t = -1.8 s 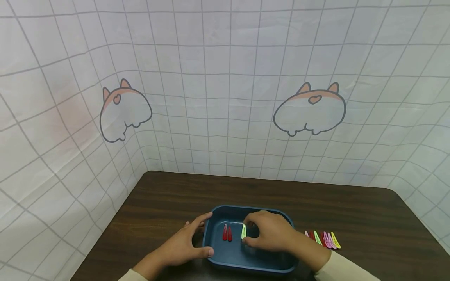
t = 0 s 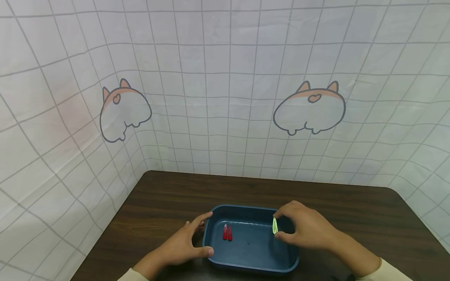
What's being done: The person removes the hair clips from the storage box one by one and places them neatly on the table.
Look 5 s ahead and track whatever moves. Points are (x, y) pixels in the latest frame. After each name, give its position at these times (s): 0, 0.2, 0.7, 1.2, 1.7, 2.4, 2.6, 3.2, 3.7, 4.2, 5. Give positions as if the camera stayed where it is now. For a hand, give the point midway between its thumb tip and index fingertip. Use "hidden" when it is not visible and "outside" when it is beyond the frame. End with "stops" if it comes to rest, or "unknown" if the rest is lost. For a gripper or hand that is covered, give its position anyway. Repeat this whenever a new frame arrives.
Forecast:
light green hair clip: (275, 226) (278, 226) (287, 224) (298, 226) (307, 228) (319, 228) (321, 229) (327, 230) (331, 232) (335, 234) (338, 237)
right hand: (272, 224) (276, 223) (284, 222) (294, 223) (303, 225) (314, 226) (316, 226) (322, 228) (325, 230) (329, 233) (332, 235)

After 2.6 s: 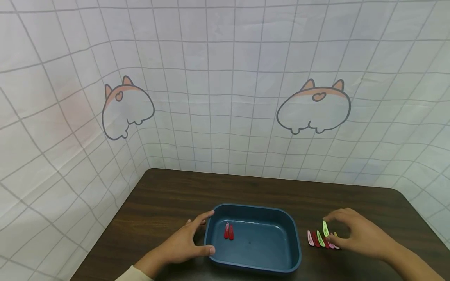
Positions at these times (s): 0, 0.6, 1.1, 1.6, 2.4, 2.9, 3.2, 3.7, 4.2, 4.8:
light green hair clip: (326, 229) (331, 231) (335, 232) (339, 235) (342, 237) stops
right hand: (319, 226) (325, 228) (328, 230) (332, 233) (335, 236) (336, 236) (336, 237) (333, 229) (318, 220) (300, 216)

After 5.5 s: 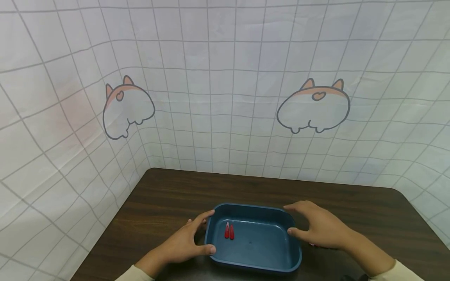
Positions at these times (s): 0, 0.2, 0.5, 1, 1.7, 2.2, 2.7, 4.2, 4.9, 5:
right hand: (282, 216) (278, 216) (272, 216) (262, 219) (252, 220) (245, 221) (238, 224) (230, 225) stops

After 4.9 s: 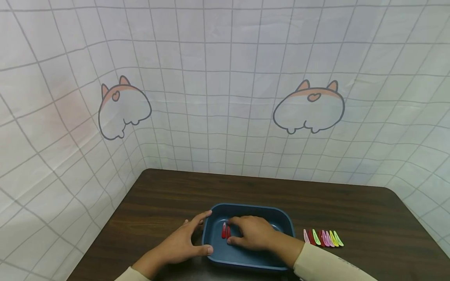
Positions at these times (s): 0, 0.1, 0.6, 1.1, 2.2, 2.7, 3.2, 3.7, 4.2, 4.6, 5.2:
red hair clip: (229, 232) (229, 232) (231, 234) (235, 233) (256, 226) (264, 223) (271, 222) (281, 220) (292, 220) (299, 221) (310, 224)
right hand: (226, 229) (227, 229) (229, 231) (232, 230) (253, 222) (260, 220) (267, 219) (277, 217) (287, 216) (294, 218) (305, 220)

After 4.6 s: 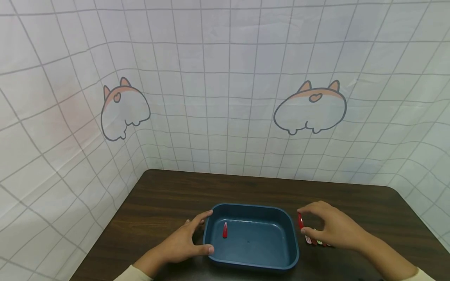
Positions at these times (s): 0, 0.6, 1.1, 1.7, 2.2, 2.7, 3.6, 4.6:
red hair clip: (300, 222) (311, 225) (321, 226) (326, 226) (332, 228) (337, 230) (342, 234) (344, 238)
right hand: (295, 218) (306, 221) (314, 223) (320, 223) (325, 224) (330, 228) (334, 231) (336, 235)

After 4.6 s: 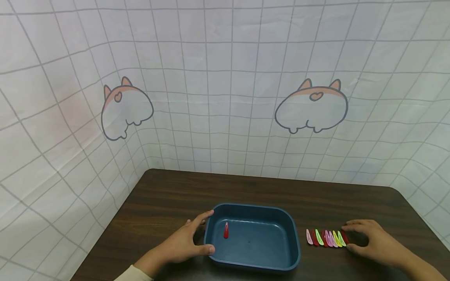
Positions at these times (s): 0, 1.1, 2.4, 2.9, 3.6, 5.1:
right hand: (338, 235) (320, 219) (288, 215) (275, 218) (258, 219) (233, 226)

